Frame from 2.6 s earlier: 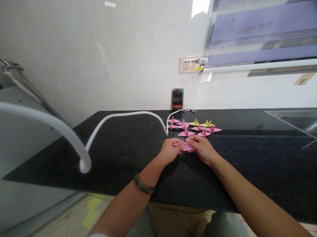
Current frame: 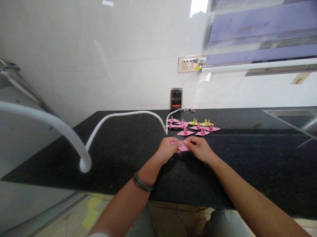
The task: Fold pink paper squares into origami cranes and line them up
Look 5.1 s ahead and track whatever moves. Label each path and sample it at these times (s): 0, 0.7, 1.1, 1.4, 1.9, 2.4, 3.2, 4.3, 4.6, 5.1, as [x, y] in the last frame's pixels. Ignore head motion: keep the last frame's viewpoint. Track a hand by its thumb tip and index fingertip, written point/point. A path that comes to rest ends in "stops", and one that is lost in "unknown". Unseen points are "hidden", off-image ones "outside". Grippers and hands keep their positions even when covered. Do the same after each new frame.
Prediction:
partly folded pink paper crane: [182, 146] [179, 140] [179, 140] [179, 140] [180, 142] [181, 140] [179, 139] [179, 140] [181, 142] [181, 145]
left hand: [183, 143]/[182, 144] [182, 140]/[182, 139] [180, 138]/[180, 138] [180, 139]/[180, 139] [183, 142]/[179, 139] [181, 139]/[179, 137] [179, 137]/[180, 140] [183, 140]/[183, 140] [183, 142]/[185, 142] [182, 140]/[185, 144]
right hand: [186, 143]/[184, 146] [185, 140]/[183, 141] [186, 140]/[183, 138] [184, 141]/[181, 140] [184, 142]/[182, 143] [185, 140]/[185, 143] [184, 141]/[183, 138] [186, 140]/[184, 138] [188, 142]/[184, 141] [188, 145]/[183, 145]

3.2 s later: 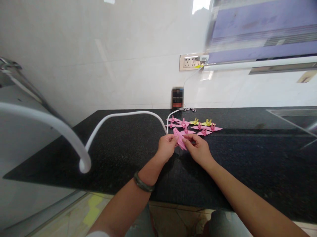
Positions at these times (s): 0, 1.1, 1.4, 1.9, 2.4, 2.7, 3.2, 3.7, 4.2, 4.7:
left hand: [180, 137]/[181, 140] [184, 140]/[184, 140] [184, 142]/[186, 142] [183, 140]/[186, 144] [184, 141]/[183, 141] [183, 142]/[182, 142] [182, 140]/[182, 139] [183, 141]/[183, 141] stops
right hand: [185, 141]/[184, 138] [188, 141]/[185, 138] [189, 142]/[185, 142] [189, 145]/[184, 145] [186, 142]/[185, 143] [186, 143]/[185, 146] [186, 141]/[184, 139] [184, 142]/[183, 140] stops

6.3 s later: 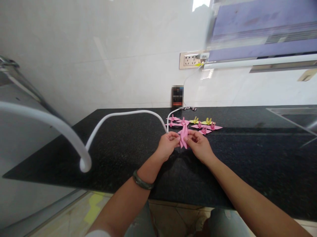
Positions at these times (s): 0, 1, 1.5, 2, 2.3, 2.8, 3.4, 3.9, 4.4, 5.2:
right hand: [186, 139]/[186, 135] [185, 139]/[186, 139] [185, 140]/[183, 141] [186, 139]/[184, 140] [187, 139]/[186, 141] [186, 138]/[184, 139] [184, 140]/[183, 139] [185, 140]/[185, 140] [186, 140]/[185, 141] [185, 140]/[182, 139]

